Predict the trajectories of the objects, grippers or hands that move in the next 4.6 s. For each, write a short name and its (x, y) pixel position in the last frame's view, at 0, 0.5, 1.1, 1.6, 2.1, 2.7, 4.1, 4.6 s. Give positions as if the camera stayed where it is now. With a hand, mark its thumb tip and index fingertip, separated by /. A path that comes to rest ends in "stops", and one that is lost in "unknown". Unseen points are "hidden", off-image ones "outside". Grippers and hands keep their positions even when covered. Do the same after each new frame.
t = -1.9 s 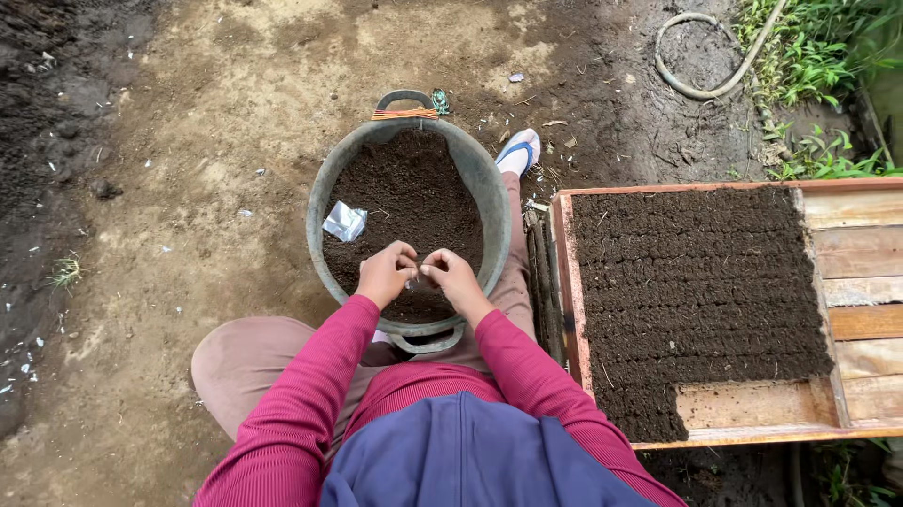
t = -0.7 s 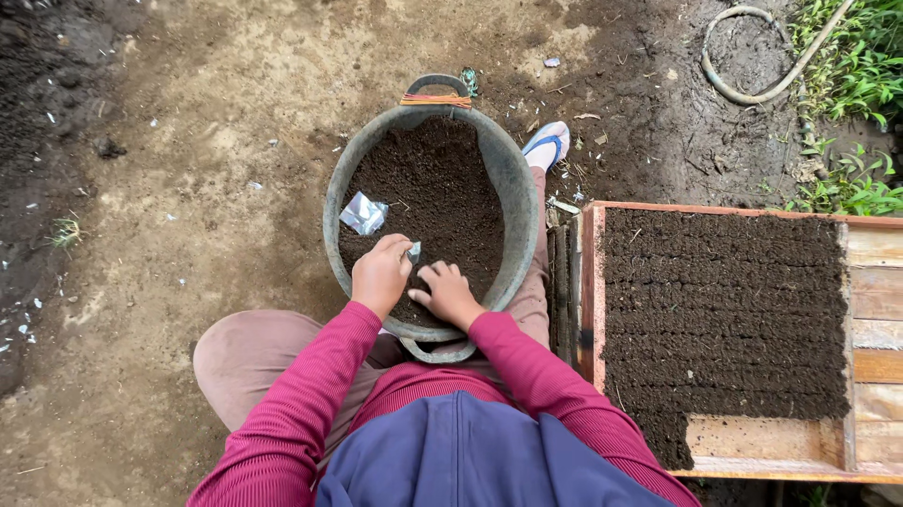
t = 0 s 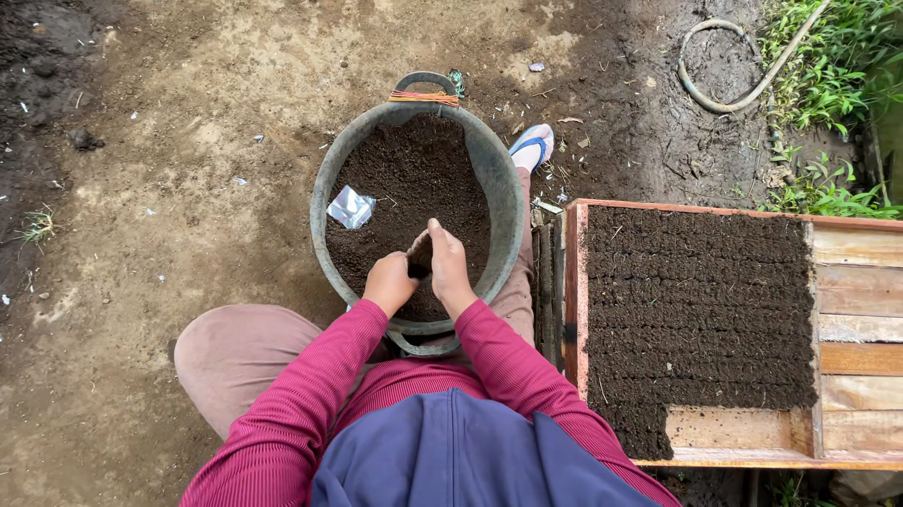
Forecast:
small clear plastic seedling bag: (416, 269) (404, 263) (407, 270) (411, 265) (441, 274) (696, 424) hidden hidden
small clear plastic seedling bag: hidden hidden hidden hidden hidden hidden (377, 229) (414, 272)
left hand: (410, 279)/(409, 267) (402, 273)/(409, 260) (402, 274)/(414, 265) (405, 276)/(413, 261) (435, 284)/(435, 269) (587, 396)/(598, 389) (345, 224)/(348, 235) (410, 254)/(406, 250)
right hand: (432, 221)/(421, 236) (433, 275)/(418, 270) (437, 233)/(434, 250) (436, 262)/(412, 245) (450, 287)/(448, 271) (683, 421)/(690, 435) (565, 270)/(567, 257) (417, 258)/(412, 253)

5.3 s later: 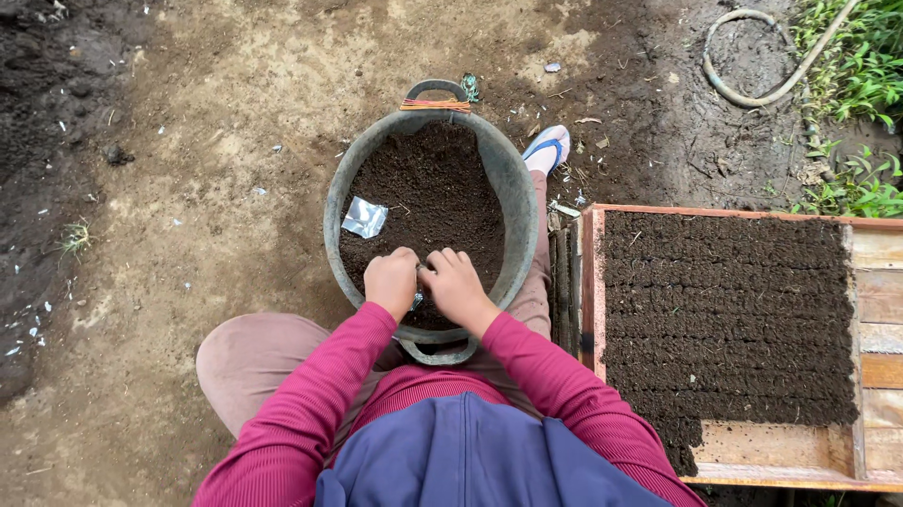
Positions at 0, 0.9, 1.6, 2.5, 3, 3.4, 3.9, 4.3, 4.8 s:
small clear plastic seedling bag: (422, 270) (438, 262) (432, 266) (556, 305) (723, 460) (724, 446) hidden hidden hidden
small clear plastic seedling bag: (416, 300) (416, 300) (416, 300) (416, 300) (416, 300) (416, 300) (448, 291) (444, 286) (415, 274)
left hand: (417, 267)/(413, 272) (430, 276)/(435, 269) (427, 277)/(425, 273) (531, 317)/(538, 294) (618, 420)/(635, 409) (412, 302)/(382, 286) (443, 287)/(444, 268) (434, 280)/(437, 268) (410, 273)/(412, 274)
right hand: (424, 274)/(425, 278) (449, 225)/(451, 231) (453, 260)/(432, 250) (557, 319)/(563, 297) (713, 464)/(724, 458) (729, 432)/(725, 438) (462, 294)/(468, 250) (445, 274)/(448, 263) (418, 289)/(422, 290)

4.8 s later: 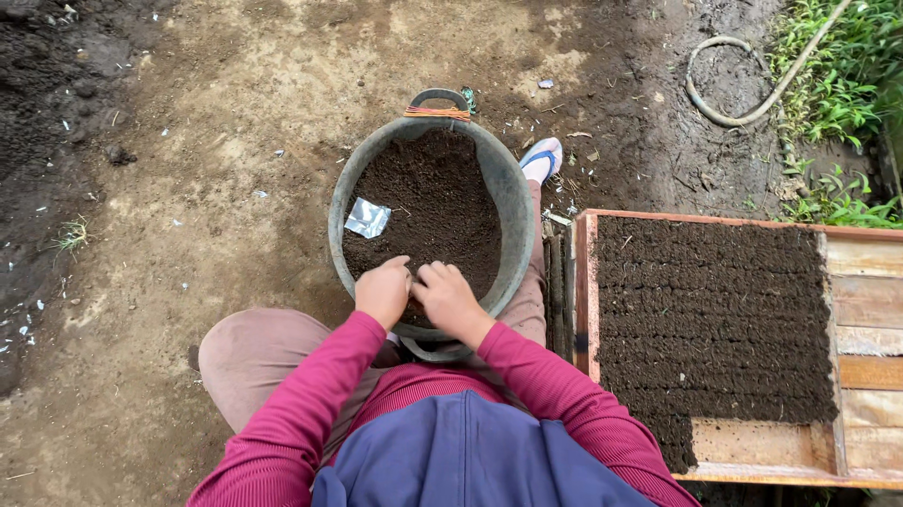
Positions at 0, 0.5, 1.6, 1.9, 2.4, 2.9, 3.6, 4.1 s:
small clear plastic seedling bag: (412, 279) (404, 268) (421, 271) (416, 275) (653, 378) (686, 419) hidden hidden
left hand: (407, 277)/(409, 279) (397, 270)/(404, 264) (419, 284)/(418, 276) (404, 281)/(404, 264) (595, 388)/(614, 365) (553, 375)/(563, 365) (361, 217)/(340, 208) (347, 230)/(354, 238)
right hand: (416, 292)/(419, 293) (413, 314)/(415, 295) (434, 269)/(416, 256) (415, 288)/(413, 264) (661, 394)/(660, 371) (691, 414)/(690, 407) (686, 377)/(708, 362) (610, 302)/(620, 284)

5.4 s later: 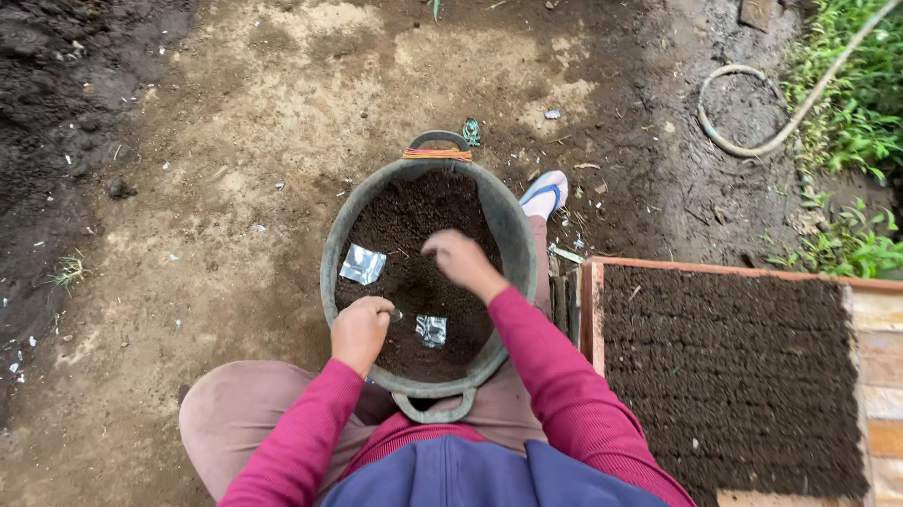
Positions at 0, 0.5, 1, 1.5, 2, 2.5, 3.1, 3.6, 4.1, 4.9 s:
small clear plastic seedling bag: (394, 314) (395, 305) (386, 320) (429, 330) (443, 314) (437, 308) (419, 320) (432, 319) (435, 306) outside
left hand: (380, 311)/(390, 311) (383, 311)/(395, 300) (377, 324)/(387, 314) (429, 330)/(437, 323) (442, 323)/(435, 322) (437, 317)/(431, 319) (436, 334)/(438, 319) (443, 335)/(438, 332) (448, 316)/(438, 288) (634, 503)/(683, 467)
right hand: (438, 255)/(423, 248) (403, 276)/(416, 284) (438, 256)/(451, 252) (439, 301)/(448, 285) (459, 254)/(449, 268) (452, 299)/(441, 282) (430, 325)/(432, 320) (460, 288)/(461, 288) (428, 322)/(430, 284) outside

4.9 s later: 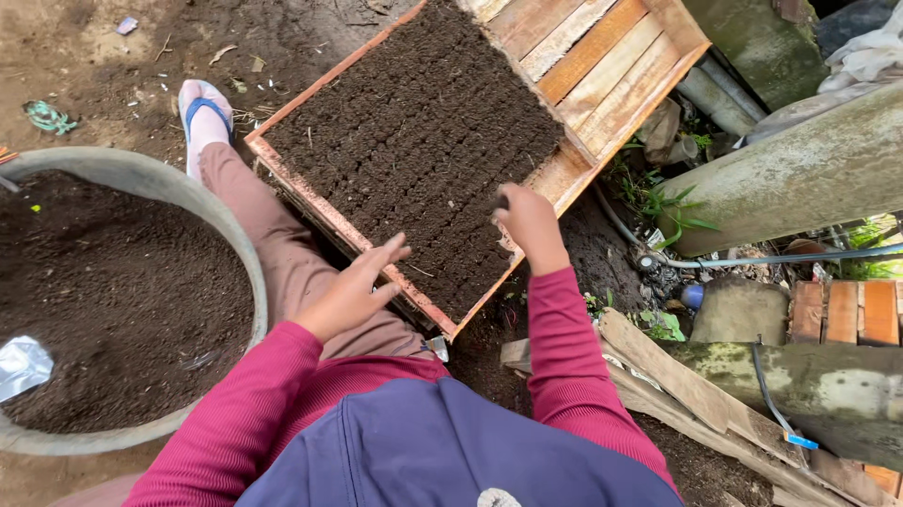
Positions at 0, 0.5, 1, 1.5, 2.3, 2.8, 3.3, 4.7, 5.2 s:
small clear plastic seedling bag: (502, 204) (502, 234) hidden hidden hidden hidden hidden hidden hidden
small clear plastic seedling bag: (199, 359) (203, 351) (124, 324) (166, 334) (132, 339) (138, 331) (151, 323) (137, 341) (130, 338)
left hand: (399, 289)/(404, 233) (211, 365)/(206, 356) (136, 344)/(127, 342) (160, 340)/(123, 318) (131, 343)/(140, 346) (109, 345)/(111, 337) (157, 335)/(146, 330) (165, 344)/(149, 333) (162, 332)/(141, 324)
right hand: (494, 217)/(497, 203) (504, 233)/(513, 250) (278, 239)/(271, 235) (168, 338)/(164, 333) (127, 354)/(136, 350) (171, 347)/(159, 329) (70, 281)/(83, 301) (182, 314)/(176, 311) (84, 329)/(44, 321)

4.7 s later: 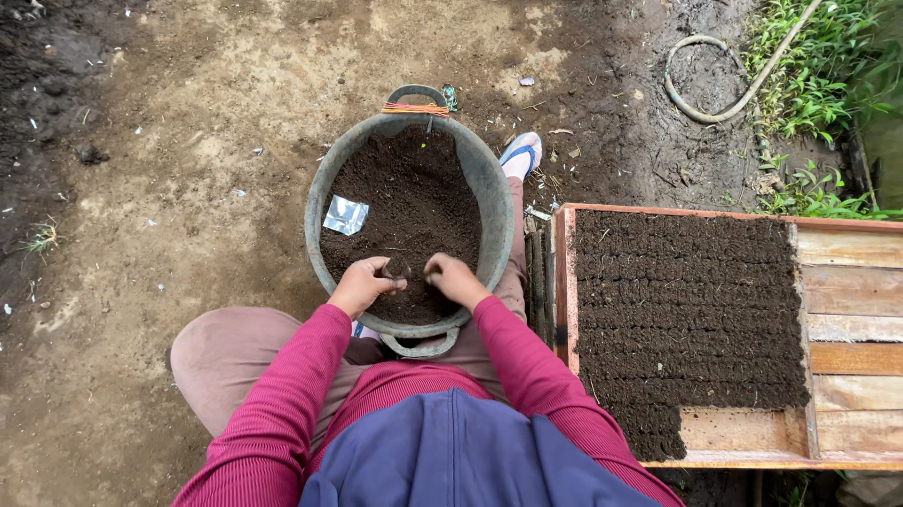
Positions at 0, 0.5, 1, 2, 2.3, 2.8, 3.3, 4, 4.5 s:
small clear plastic seedling bag: (395, 269) (398, 265) (565, 311) (691, 439) hidden hidden hidden hidden hidden
small clear plastic seedling bag: hidden hidden hidden hidden (342, 217) (379, 248) (409, 285) (401, 270) (412, 272)
left hand: (407, 285)/(404, 270) (416, 278)/(409, 263) (547, 322)/(553, 301) (339, 243)/(344, 220) (330, 213)/(316, 208) (357, 241)/(362, 250) (399, 274)/(402, 266) (395, 267)/(395, 267) (400, 272)/(407, 266)
right hand: (430, 277)/(428, 272) (402, 246)/(393, 225) (560, 323)/(567, 303) (704, 413)/(716, 417) (688, 365)/(709, 356) (555, 278)/(565, 260) (410, 274)/(411, 280) (407, 276)/(406, 274) (417, 284)/(425, 274)

